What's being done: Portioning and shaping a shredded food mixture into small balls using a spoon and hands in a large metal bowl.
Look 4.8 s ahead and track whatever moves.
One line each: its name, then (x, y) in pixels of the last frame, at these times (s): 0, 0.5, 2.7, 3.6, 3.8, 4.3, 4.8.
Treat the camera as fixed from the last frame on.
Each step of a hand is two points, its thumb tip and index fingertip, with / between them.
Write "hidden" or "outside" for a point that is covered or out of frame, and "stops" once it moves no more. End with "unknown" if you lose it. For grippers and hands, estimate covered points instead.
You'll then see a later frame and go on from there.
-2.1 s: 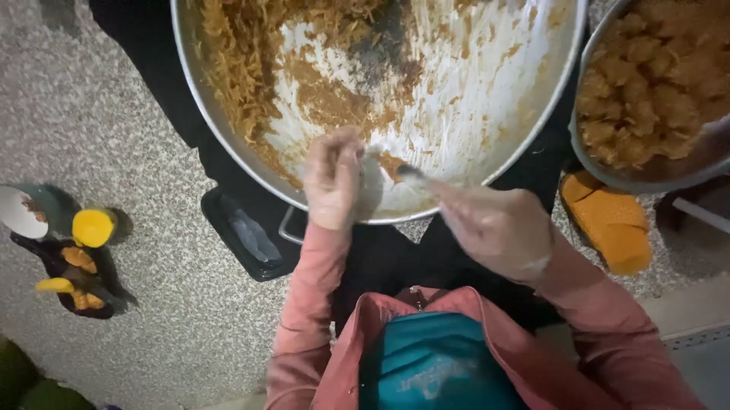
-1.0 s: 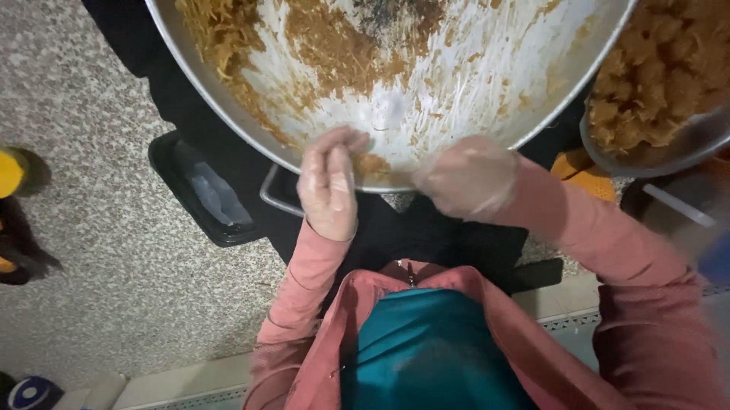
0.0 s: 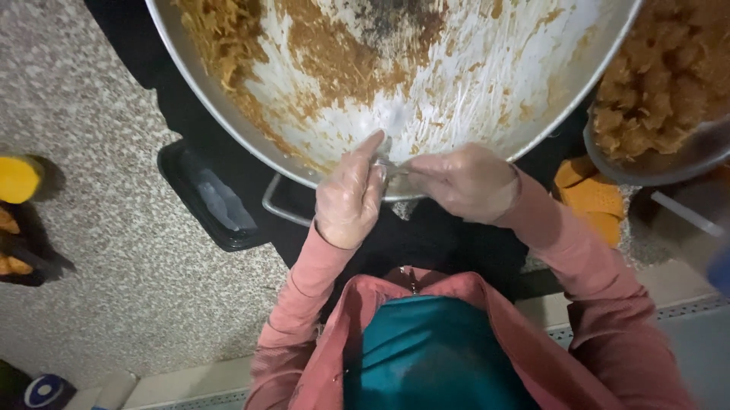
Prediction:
metal spoon: (395, 169) (398, 147) (729, 139) (405, 152) (404, 170) (432, 154) (441, 144)
ball of shredded orange mixture: (354, 162) (324, 149) hidden hidden hidden hidden hidden
ball of shredded orange mixture: hidden hidden hidden (384, 155) (380, 154) (372, 150) (360, 147)
left hand: (375, 167)/(381, 138) (345, 134)/(344, 110) (563, 142)/(575, 78) (359, 164)/(342, 133) (399, 171)/(393, 157) (352, 130)/(368, 114) (346, 102)/(371, 123)
right hand: (415, 171)/(394, 160) (427, 185)/(406, 150) (712, 183)/(727, 149) (447, 170)/(430, 153) (426, 173)/(412, 171) (460, 175)/(450, 150) (466, 166)/(458, 148)

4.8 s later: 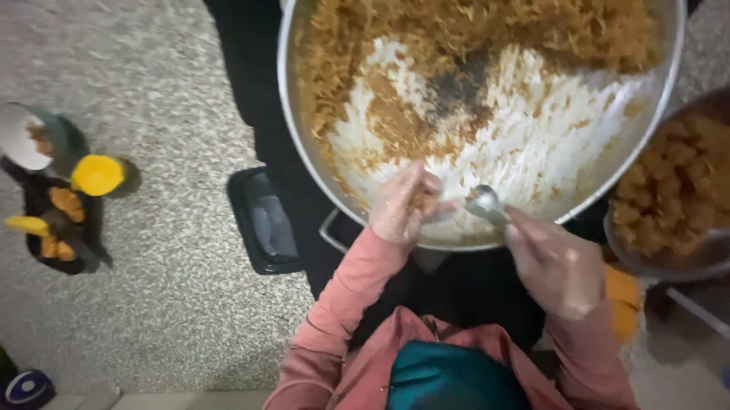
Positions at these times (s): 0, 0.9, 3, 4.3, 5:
metal spoon: (493, 211) (496, 217) hidden (446, 214) (484, 185)
ball of shredded orange mixture: hidden hidden hidden (426, 196) (423, 211)
left hand: (418, 165)/(433, 184) (381, 171)/(403, 181) (341, 220)/(326, 204) (415, 203)/(405, 187) (407, 197)/(427, 204)
right hand: (513, 233)/(508, 216) (510, 240)/(508, 224) (381, 169)/(362, 130) (479, 257)/(456, 223) (493, 218)/(485, 194)

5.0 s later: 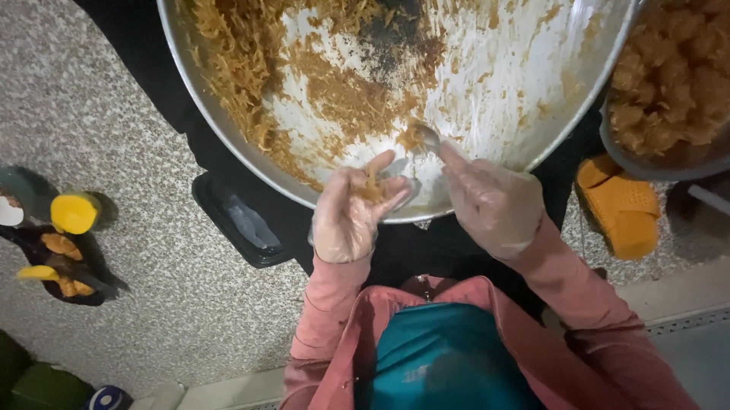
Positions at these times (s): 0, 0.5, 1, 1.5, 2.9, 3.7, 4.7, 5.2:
metal spoon: (433, 141) (439, 157) (427, 176) (436, 149) hidden (405, 183) (632, 140) (450, 202)
ball of shredded orange mixture: (370, 188) (358, 186) (390, 169) hidden (365, 187) (376, 181) hidden hidden
left hand: (349, 177)/(373, 179) (373, 186)/(365, 161) (380, 174)/(381, 155) (347, 176)/(355, 153) (312, 189)/(357, 152) (361, 184)/(368, 162) (506, 154)/(533, 124) (409, 158)/(494, 145)
right hand: (451, 176)/(436, 151) (465, 184)/(446, 165) (449, 203)/(434, 185) (457, 186)/(449, 175) (422, 208)/(406, 186) (442, 229)/(416, 197) (637, 186)/(632, 161) (472, 212)/(457, 205)

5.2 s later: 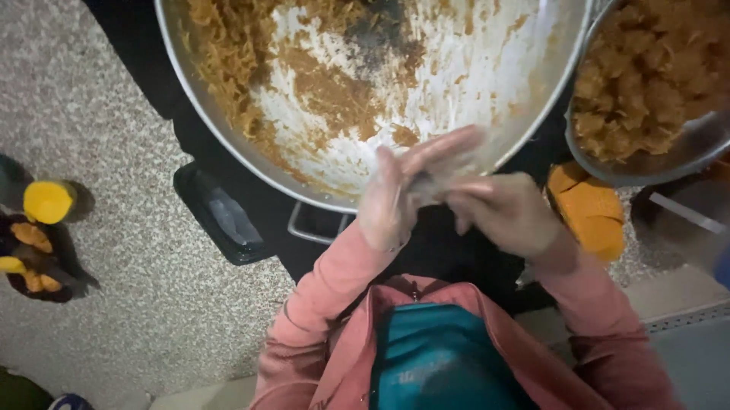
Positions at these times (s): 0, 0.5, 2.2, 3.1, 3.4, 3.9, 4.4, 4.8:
metal spoon: (433, 189) (407, 151) (379, 191) (317, 152) (334, 185) (376, 184) (380, 180) (407, 133)
ball of shredded orange mixture: hidden (389, 140) (360, 195) (260, 207) (278, 197) (317, 188) (353, 179) (334, 203)
left hand: (395, 138)/(474, 130) (320, 189)/(313, 152) (363, 189)/(351, 162) (265, 206)/(248, 189) (253, 231)/(261, 172) (373, 190)/(381, 165) (358, 191)/(362, 141) (311, 167)/(347, 192)
right hand: (453, 198)/(440, 193) (482, 161)/(426, 145) (399, 194)/(379, 188) (353, 154)/(356, 149) (360, 194)/(347, 179) (409, 214)/(377, 191) (418, 218)/(385, 186) (441, 171)/(423, 148)

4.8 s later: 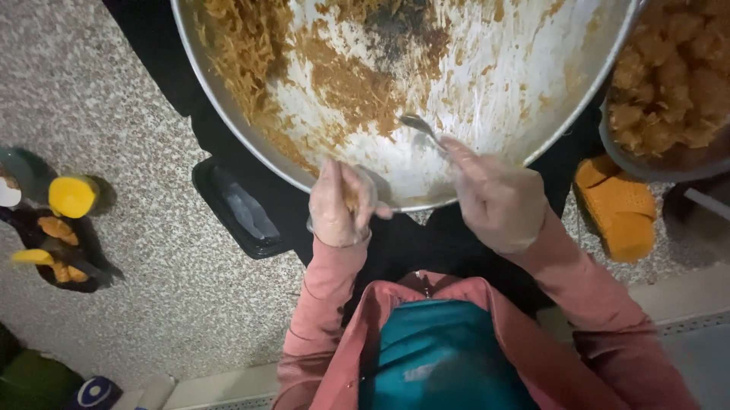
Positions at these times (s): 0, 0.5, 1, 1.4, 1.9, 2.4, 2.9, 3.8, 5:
metal spoon: (427, 130) (457, 134) (485, 130) outside (298, 93) (283, 119) (279, 102) (373, 176) (395, 178)
ball of shredded orange mixture: (350, 202) (371, 174) (369, 163) (654, 106) hidden hidden hidden hidden hidden
left hand: (328, 165)/(364, 190) (361, 171)/(371, 143) (351, 159)/(369, 126) (631, 133)/(640, 80) (321, 202)/(303, 175) (303, 203)/(266, 191) (312, 195)/(274, 178) (349, 182)/(350, 148) (345, 173)/(353, 149)
right hand: (462, 170)/(444, 147) (481, 176)/(475, 148) (510, 175)/(506, 148) outside (362, 133)/(318, 88) (308, 134)/(296, 118) (318, 131)/(297, 117) (416, 216)/(390, 187) (422, 229)/(402, 196)

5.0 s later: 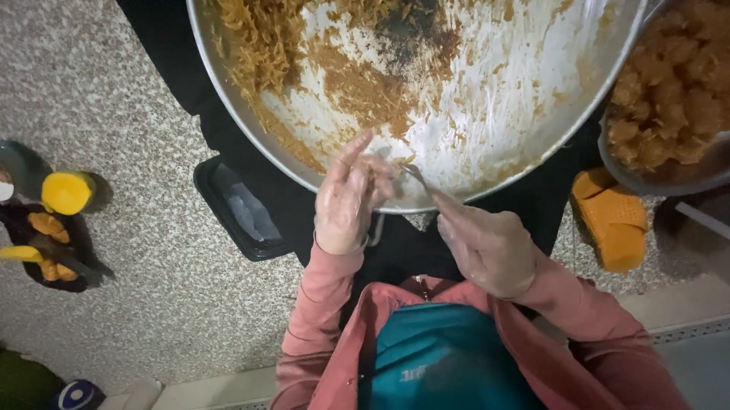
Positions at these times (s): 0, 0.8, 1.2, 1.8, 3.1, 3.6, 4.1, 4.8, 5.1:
metal spoon: (417, 175) (432, 170) (432, 168) (438, 163) hidden (323, 127) (414, 103) (404, 204) (415, 191)
ball of shredded orange mixture: hidden hidden hidden hidden hidden (316, 121) (399, 99) (386, 196) (352, 189)
left hand: (366, 170)/(374, 146) (335, 166)/(363, 192) (341, 167)/(363, 127) (349, 162)/(371, 142) (344, 202)/(331, 176) (334, 207)/(318, 178) (331, 204)/(295, 176) (400, 194)/(401, 172) (350, 173)/(356, 150)
right hand: (445, 227)/(425, 193) (460, 215)/(436, 188) (458, 216)/(442, 187) (460, 208)/(444, 182) (351, 98)/(294, 71) (360, 165)/(336, 111) (445, 148)/(435, 133) (439, 219)/(410, 201) (460, 235)/(432, 204)

